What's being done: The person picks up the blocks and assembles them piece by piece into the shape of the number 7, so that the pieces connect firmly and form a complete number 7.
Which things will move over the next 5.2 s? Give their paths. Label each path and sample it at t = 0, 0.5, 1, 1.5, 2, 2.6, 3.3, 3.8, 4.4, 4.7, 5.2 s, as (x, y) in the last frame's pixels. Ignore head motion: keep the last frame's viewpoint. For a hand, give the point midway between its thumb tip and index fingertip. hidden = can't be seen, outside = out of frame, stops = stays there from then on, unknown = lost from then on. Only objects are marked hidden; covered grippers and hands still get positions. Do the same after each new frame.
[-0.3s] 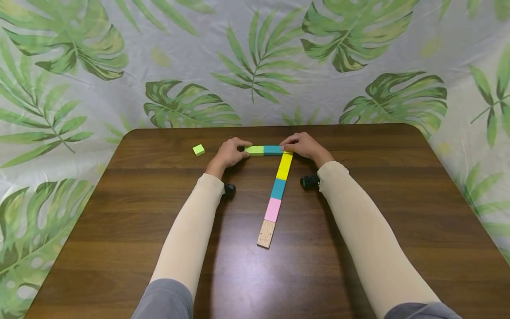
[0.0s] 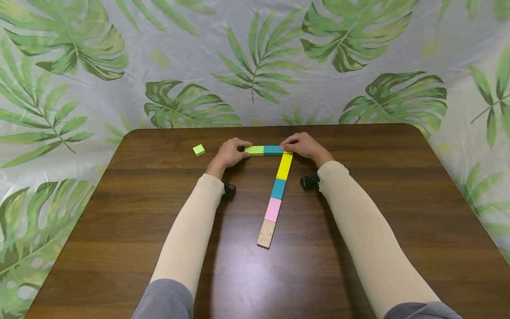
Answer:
small light green cube: (198, 150) (198, 150) (198, 150) (198, 150) (200, 150) (201, 150) (203, 151) (208, 151) (220, 151) (225, 151) (235, 150)
left hand: (254, 149) (244, 144) (204, 139) (196, 146) (204, 149) (204, 150) (206, 150) (212, 149) (224, 149) (229, 149) (237, 149)

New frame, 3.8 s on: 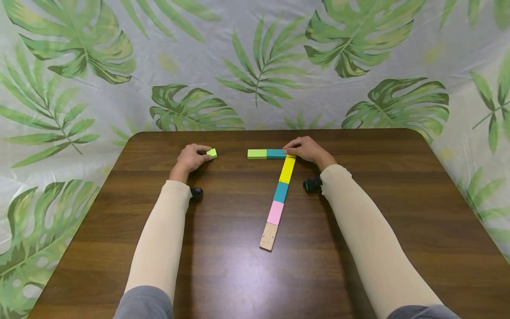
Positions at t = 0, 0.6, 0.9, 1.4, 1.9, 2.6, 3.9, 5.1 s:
small light green cube: (211, 153) (223, 153) (229, 153) (238, 153) (242, 153) stops
left hand: (215, 152) (227, 152) (232, 152) (241, 152) (245, 152) (245, 152) (246, 152) (233, 155)
right hand: (287, 151) (287, 151) (288, 151) (288, 151) (287, 151) (287, 151) (288, 150) (314, 150)

